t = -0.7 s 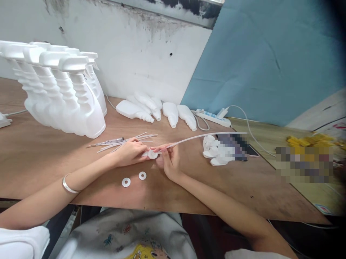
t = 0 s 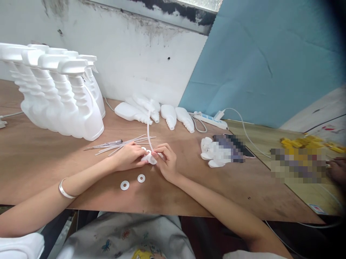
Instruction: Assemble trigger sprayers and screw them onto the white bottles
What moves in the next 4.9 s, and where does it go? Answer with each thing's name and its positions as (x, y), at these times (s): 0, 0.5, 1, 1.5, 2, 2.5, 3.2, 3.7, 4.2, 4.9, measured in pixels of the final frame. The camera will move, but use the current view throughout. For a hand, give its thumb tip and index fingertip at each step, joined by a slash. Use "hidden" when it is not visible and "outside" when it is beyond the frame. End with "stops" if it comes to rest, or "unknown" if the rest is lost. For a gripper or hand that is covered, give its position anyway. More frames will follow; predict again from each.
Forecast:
long translucent dip tube: (148, 128) (175, 122) (184, 124) (186, 126) (181, 126) (164, 122) (162, 122) (160, 123) (149, 121) (154, 122)
right hand: (154, 153)/(154, 155) (164, 150)/(160, 148) (164, 148)/(161, 147) (161, 150)/(160, 148) (160, 152)/(158, 148) (156, 153)/(155, 150) (155, 152)/(154, 151) (154, 153)/(154, 152) (154, 153)/(154, 155) (154, 152)/(156, 156)

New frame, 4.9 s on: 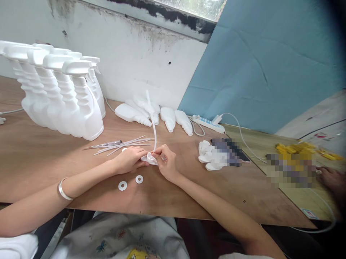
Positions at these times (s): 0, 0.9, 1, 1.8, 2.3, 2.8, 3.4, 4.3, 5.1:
white plastic bottle: (131, 114) (131, 114) (131, 114) (131, 114) (131, 114) (131, 114) (132, 114) (132, 118) outside
right hand: (153, 153)/(154, 157) (154, 152)/(152, 153) (155, 152)/(153, 154) (154, 151)/(153, 154) (165, 144)/(157, 144) (154, 130)/(155, 126) (149, 127)/(150, 122) (142, 128)/(146, 126) (183, 72)/(175, 74)

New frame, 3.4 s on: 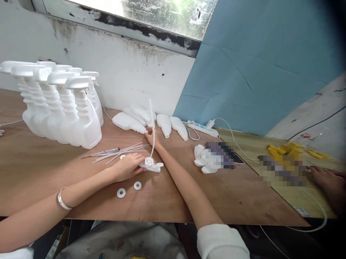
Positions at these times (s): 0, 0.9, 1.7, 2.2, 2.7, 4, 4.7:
white trigger sprayer head: (151, 165) (151, 166) (151, 166) (151, 166) (150, 166) (150, 163) (135, 163)
long translucent dip tube: (154, 129) (152, 132) (154, 133) (153, 133) (150, 151) hidden hidden
white plastic bottle: (129, 122) (129, 126) (204, 43) (201, 22) (156, 86) (185, 126) (185, 143)
left hand: (147, 168)/(144, 166) (146, 169)/(143, 166) (146, 169)/(144, 166) (146, 169)/(144, 166) (146, 169)/(144, 166) (148, 162)/(147, 160) (141, 152)/(145, 157)
right hand: (146, 133)/(147, 129) (139, 135)/(143, 133) (172, 86)/(166, 88) (161, 87)/(157, 88) (151, 141)/(150, 123) (156, 151)/(155, 146) (150, 157)/(148, 153)

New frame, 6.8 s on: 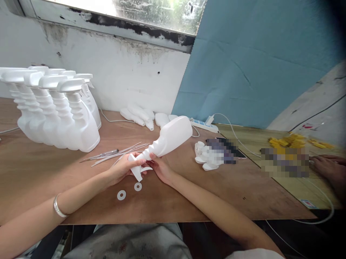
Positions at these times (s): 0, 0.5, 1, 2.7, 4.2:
white trigger sprayer head: (136, 169) (137, 170) (139, 172) (146, 164) (178, 116)
white plastic bottle: (169, 138) (168, 137) (165, 138) (166, 153) (164, 157)
left hand: (147, 160)/(146, 160) (146, 159)/(148, 166) (148, 163)/(146, 170) unknown
right hand: (151, 154)/(149, 154) (149, 154)/(149, 156) (148, 153)/(148, 155) (149, 160)/(146, 150) (162, 120)/(163, 119)

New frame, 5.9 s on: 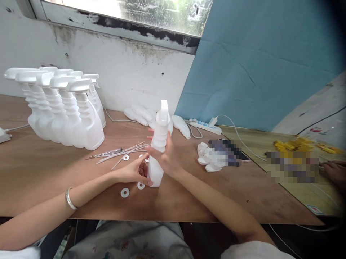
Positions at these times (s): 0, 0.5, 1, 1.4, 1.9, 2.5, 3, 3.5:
white trigger sprayer head: (164, 110) (169, 106) (127, 86) (111, 84) (105, 83) (100, 82) stops
white plastic bottle: (157, 157) (157, 148) (125, 117) (112, 113) (108, 113) (103, 112) stops
white ring gasket: (147, 160) (147, 160) (146, 170) stops
left hand: (152, 185)/(155, 157) (150, 180)/(152, 153) (146, 176)/(152, 172) (146, 177)/(149, 176) (147, 176)/(148, 176) (147, 176)/(146, 176) (147, 176)/(152, 175) (149, 174)/(152, 172)
right hand: (147, 147)/(157, 126) (151, 171)/(156, 146) (118, 133)/(134, 113) (105, 131)/(122, 111) (106, 133)/(119, 113) (101, 137)/(113, 116) (160, 137)/(161, 129) (193, 148)/(190, 144)

